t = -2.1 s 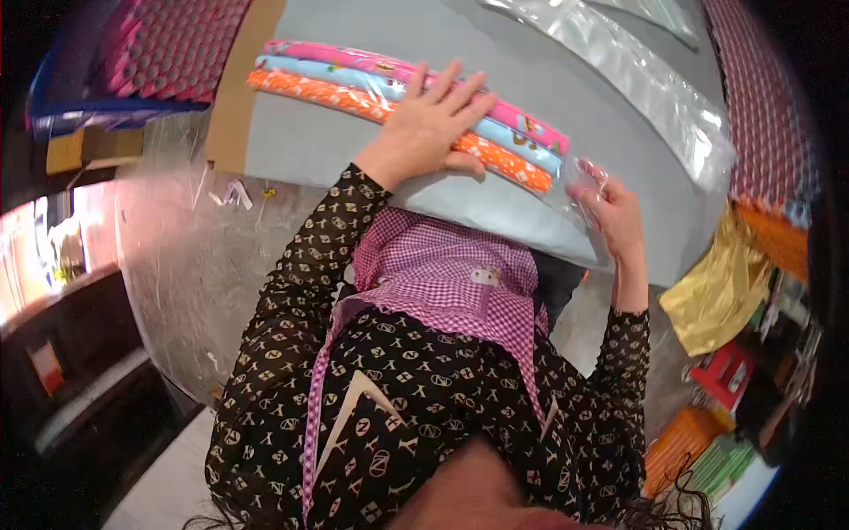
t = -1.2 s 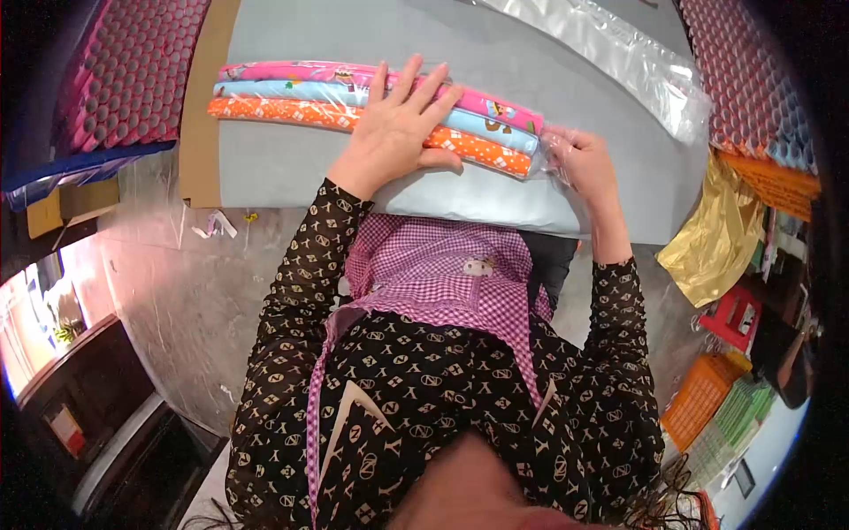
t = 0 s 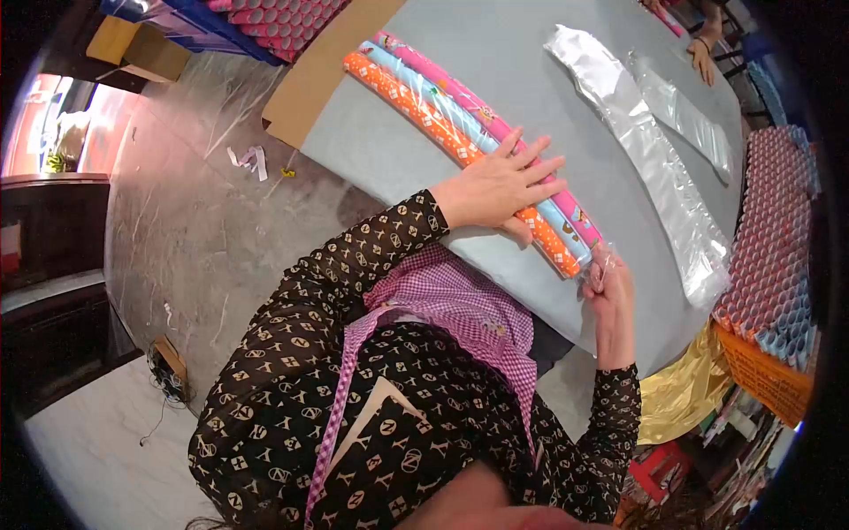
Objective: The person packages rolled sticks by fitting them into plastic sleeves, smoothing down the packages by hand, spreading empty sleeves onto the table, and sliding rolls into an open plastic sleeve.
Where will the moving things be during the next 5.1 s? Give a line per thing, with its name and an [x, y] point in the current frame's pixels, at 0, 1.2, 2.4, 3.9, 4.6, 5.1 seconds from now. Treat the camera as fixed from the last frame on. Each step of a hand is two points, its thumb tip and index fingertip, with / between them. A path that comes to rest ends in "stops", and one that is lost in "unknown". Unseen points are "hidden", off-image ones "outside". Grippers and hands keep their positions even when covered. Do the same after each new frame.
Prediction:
clear plastic sleeve with three colorful rolls: [491, 143] [493, 159] [494, 161] [501, 168] [493, 159] [493, 158]
right hand: [600, 240]/[599, 254] [599, 244]/[593, 256] [599, 256]/[591, 260] [599, 261]/[592, 254] [580, 266]/[578, 276] [584, 262]/[588, 278]

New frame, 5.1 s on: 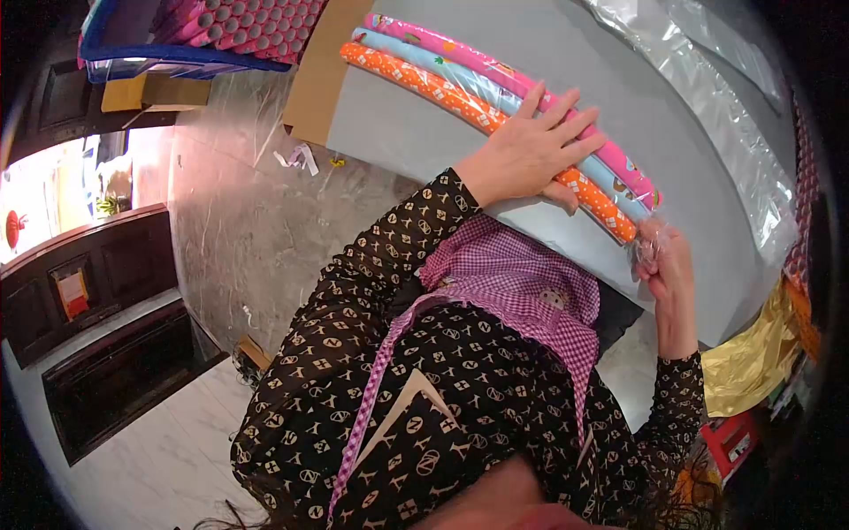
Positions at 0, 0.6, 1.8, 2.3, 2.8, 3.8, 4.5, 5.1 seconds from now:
right hand: [643, 217]/[649, 235] [645, 219]/[649, 232] [660, 215]/[652, 209] [657, 206]/[651, 211] [658, 201]/[655, 210] [645, 220]/[641, 229] [649, 214]/[652, 226] [641, 228]/[637, 239]

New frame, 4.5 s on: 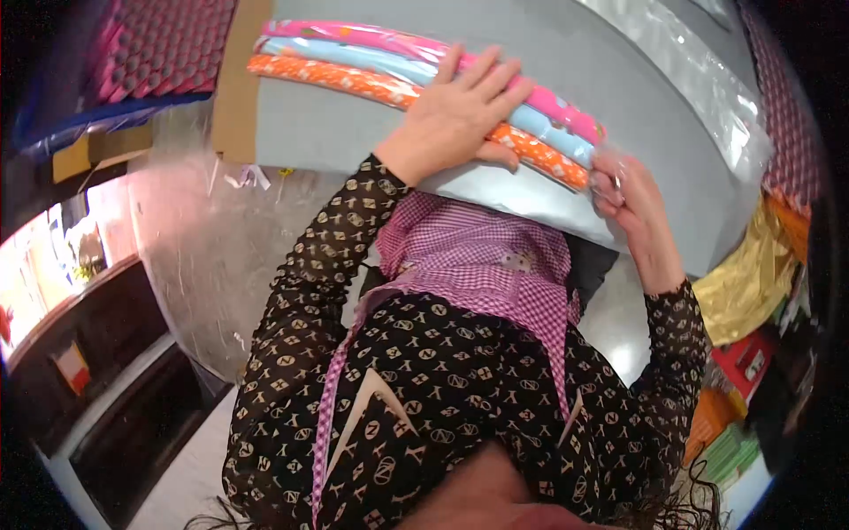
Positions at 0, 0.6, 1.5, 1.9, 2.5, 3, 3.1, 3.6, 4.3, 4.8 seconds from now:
right hand: [597, 151]/[603, 164] [591, 168]/[590, 181] [595, 183]/[593, 177] [598, 184]/[594, 176] [592, 175]/[590, 184] [587, 169]/[595, 186] [587, 170]/[594, 184] [587, 167]/[590, 179] [586, 164]/[589, 179] [596, 154]/[589, 155]

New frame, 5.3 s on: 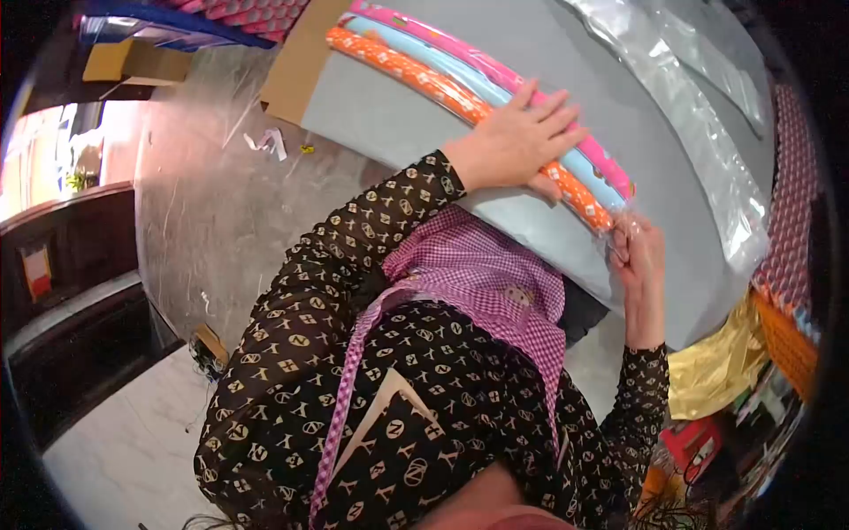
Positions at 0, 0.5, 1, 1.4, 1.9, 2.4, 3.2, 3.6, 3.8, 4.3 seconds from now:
left hand: [556, 196]/[584, 129] [555, 197]/[581, 129] [555, 197]/[582, 129] [558, 196]/[583, 129] [560, 196]/[597, 114] [628, 321]/[622, 324] [619, 331]/[618, 335] [626, 343]/[634, 350] [628, 318]/[614, 332] [616, 323]/[596, 337]
right hand: [617, 210]/[616, 221] [620, 209]/[621, 218] [622, 205]/[623, 215] [631, 214]/[626, 221] [731, 264]/[732, 249] unknown

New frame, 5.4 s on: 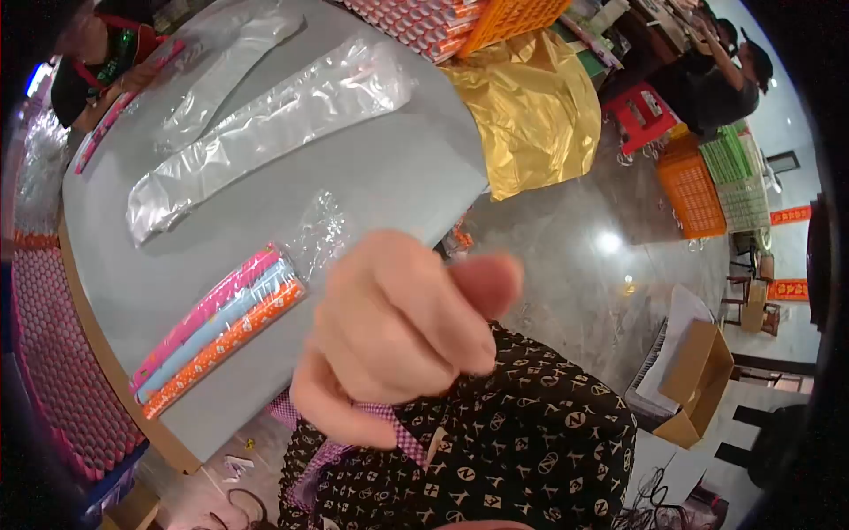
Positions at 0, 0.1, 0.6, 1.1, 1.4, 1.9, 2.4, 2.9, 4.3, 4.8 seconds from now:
left hand: [373, 312]/[391, 321] [359, 302]/[384, 306] [93, 476]/[93, 361] unknown
right hand: [514, 245]/[481, 372] [544, 205]/[511, 335] [526, 196]/[518, 234] unknown

